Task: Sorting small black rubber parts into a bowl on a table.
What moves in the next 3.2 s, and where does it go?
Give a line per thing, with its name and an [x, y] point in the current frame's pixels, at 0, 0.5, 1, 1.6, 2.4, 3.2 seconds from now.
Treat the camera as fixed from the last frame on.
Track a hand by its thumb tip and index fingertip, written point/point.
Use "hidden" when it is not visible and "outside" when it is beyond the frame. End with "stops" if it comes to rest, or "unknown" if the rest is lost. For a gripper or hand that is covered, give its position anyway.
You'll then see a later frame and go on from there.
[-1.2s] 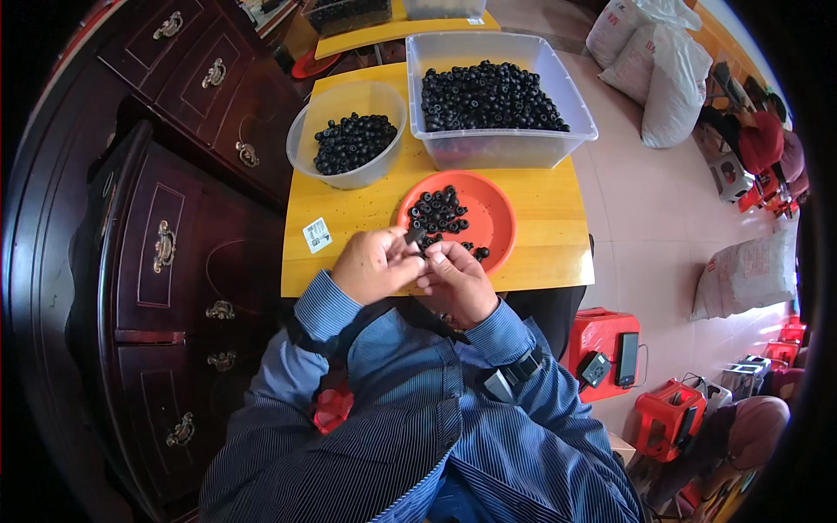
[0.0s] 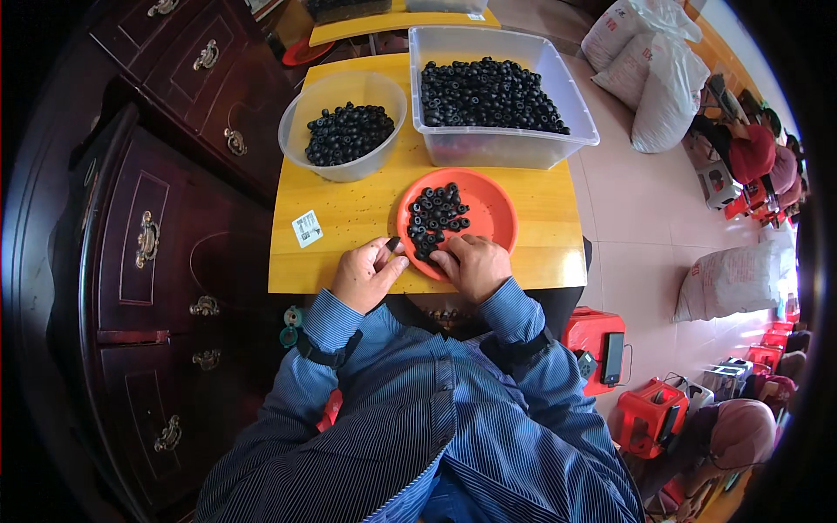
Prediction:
small dark trimming blade: [392, 245] [392, 252] [393, 268] [412, 263] hidden [460, 278]
handful of black rubber parts: hidden hidden [488, 228] [486, 251] hidden [475, 307]
left hand: [404, 261]/[400, 250] [401, 271]/[398, 259] [403, 287]/[399, 276] [420, 283]/[417, 270] [436, 289]/[442, 265] [455, 287]/[454, 277]
right hand: [435, 255]/[452, 251] [451, 223]/[461, 232] [504, 200]/[483, 200] [492, 221]/[475, 211] [454, 276]/[435, 288] [472, 269]/[457, 268]

